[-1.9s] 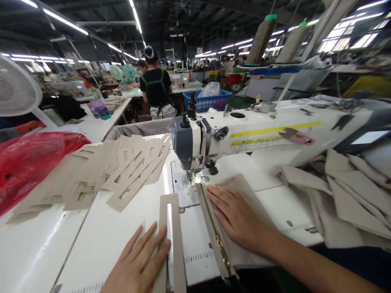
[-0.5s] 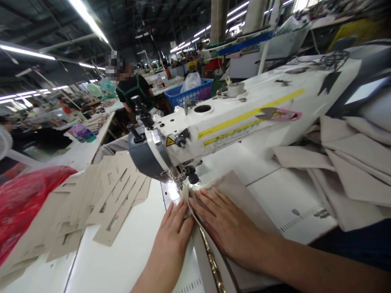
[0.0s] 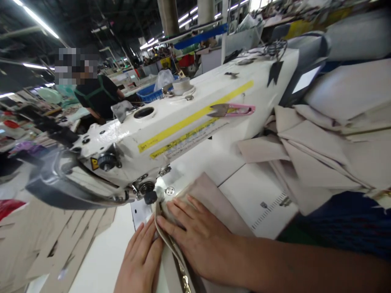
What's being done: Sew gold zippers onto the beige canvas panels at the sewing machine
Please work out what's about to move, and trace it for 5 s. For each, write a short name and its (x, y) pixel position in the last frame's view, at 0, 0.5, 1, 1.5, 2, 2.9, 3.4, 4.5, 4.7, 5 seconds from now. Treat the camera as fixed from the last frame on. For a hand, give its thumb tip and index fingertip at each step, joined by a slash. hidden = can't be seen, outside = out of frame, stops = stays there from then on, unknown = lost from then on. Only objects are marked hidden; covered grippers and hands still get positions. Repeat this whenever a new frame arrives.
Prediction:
beige canvas panel with gold zipper: (206, 236) (207, 239) (204, 245) (193, 230) (189, 227) (191, 224) (187, 202) (183, 198) (181, 197) (181, 196)
beige slotted strip: (172, 254) (174, 256) (175, 264) (170, 252) (168, 248) (169, 247) (163, 221) (155, 212) stops
left hand: (156, 253)/(170, 234) (155, 252)/(167, 226) (157, 253)/(167, 229) (147, 237)/(159, 214) (150, 235)/(159, 212) (153, 226)/(160, 210) (150, 222)/(158, 211) (150, 225)/(160, 213) (148, 225)/(160, 212) (147, 227)/(160, 216)
right hand: (172, 246)/(160, 219) (177, 244)/(165, 212) (185, 242)/(159, 225) (175, 228)/(155, 211) (176, 225)/(157, 210) (172, 222)/(156, 206) (161, 206)/(155, 202) unknown

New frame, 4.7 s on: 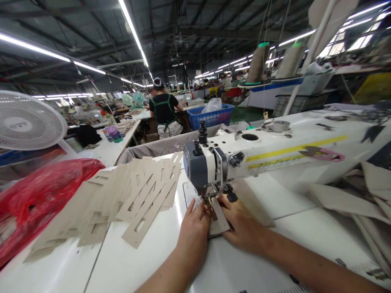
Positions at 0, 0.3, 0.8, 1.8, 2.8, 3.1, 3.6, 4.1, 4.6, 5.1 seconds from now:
beige canvas panel with gold zipper: (241, 207) (242, 205) (241, 203) (241, 200) (243, 203) (242, 200) (239, 194) (238, 192) stops
beige slotted strip: (213, 209) (213, 209) (214, 208) (213, 204) (213, 208) (214, 207) (211, 202) stops
left hand: (206, 216)/(217, 211) (206, 218)/(218, 214) (203, 217)/(215, 217) (222, 233)/(221, 240) (215, 238)/(219, 227) (215, 233)/(220, 228) (210, 220)/(216, 221) (211, 214)/(215, 212) (210, 208)/(211, 211) (208, 205)/(209, 210)
right hand: (221, 219)/(210, 212) (220, 210)/(215, 213) (218, 205)/(211, 207) (218, 197)/(216, 199) (229, 238)/(222, 233) (227, 232)/(221, 227) (226, 219)/(214, 212) (218, 208)/(210, 208) (217, 204)/(212, 207) (216, 202)/(212, 207)

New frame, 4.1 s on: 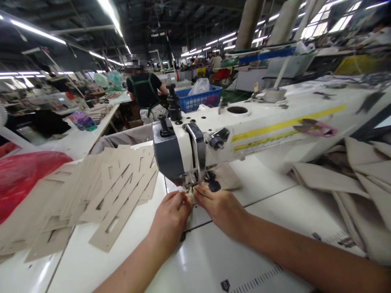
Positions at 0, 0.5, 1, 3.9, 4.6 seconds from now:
beige canvas panel with gold zipper: (221, 179) (222, 178) (222, 177) (236, 239) (224, 222)
beige slotted strip: (191, 194) (190, 192) (190, 192) (221, 198) (225, 183)
left hand: (192, 206)/(197, 204) (191, 199)/(193, 202) (189, 197)/(190, 201) (191, 216)/(196, 212) (184, 200)/(191, 197)

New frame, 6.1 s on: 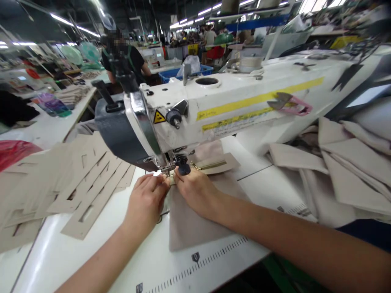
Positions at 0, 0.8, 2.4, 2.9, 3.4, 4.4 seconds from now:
beige canvas panel with gold zipper: (202, 203) (202, 200) (185, 237) (213, 215) (213, 216) (210, 212)
beige slotted strip: (203, 168) (201, 165) (211, 210) (170, 226) (177, 229) (179, 229)
left hand: (168, 187)/(172, 184) (166, 182)/(168, 186) (164, 195)/(166, 197) (151, 229)/(164, 234) (162, 201)/(172, 198) (164, 197)/(174, 189)

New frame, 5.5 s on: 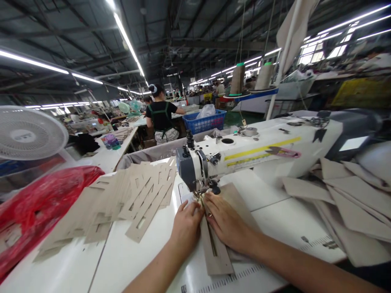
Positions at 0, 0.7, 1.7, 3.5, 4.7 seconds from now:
beige canvas panel with gold zipper: (231, 221) (226, 209) (227, 204) (225, 198) (226, 201)
beige slotted strip: (211, 234) (209, 222) (210, 217) (206, 209) (204, 207)
left hand: (198, 216)/(207, 209) (199, 212)/(207, 208) (201, 214)/(208, 212) (197, 212)/(203, 211) (203, 226)/(210, 226)
right hand: (211, 215)/(202, 205) (208, 206)/(201, 201) (206, 204)/(208, 204) (207, 198)/(205, 199) (219, 227)/(206, 224)

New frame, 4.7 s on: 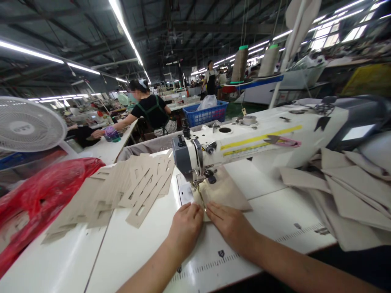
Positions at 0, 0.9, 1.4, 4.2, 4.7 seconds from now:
beige canvas panel with gold zipper: (222, 190) (220, 181) (219, 180) (219, 196) (223, 210)
beige slotted strip: (200, 195) (198, 187) (198, 190) (209, 182) (224, 198)
left hand: (199, 213)/(205, 213) (193, 192)/(198, 193) (197, 199)/(202, 198) (190, 194)/(194, 209) (230, 235)/(235, 219)
right hand: (214, 214)/(202, 211) (204, 193)/(198, 194) (208, 194)/(199, 192) (217, 184)/(219, 188) unknown

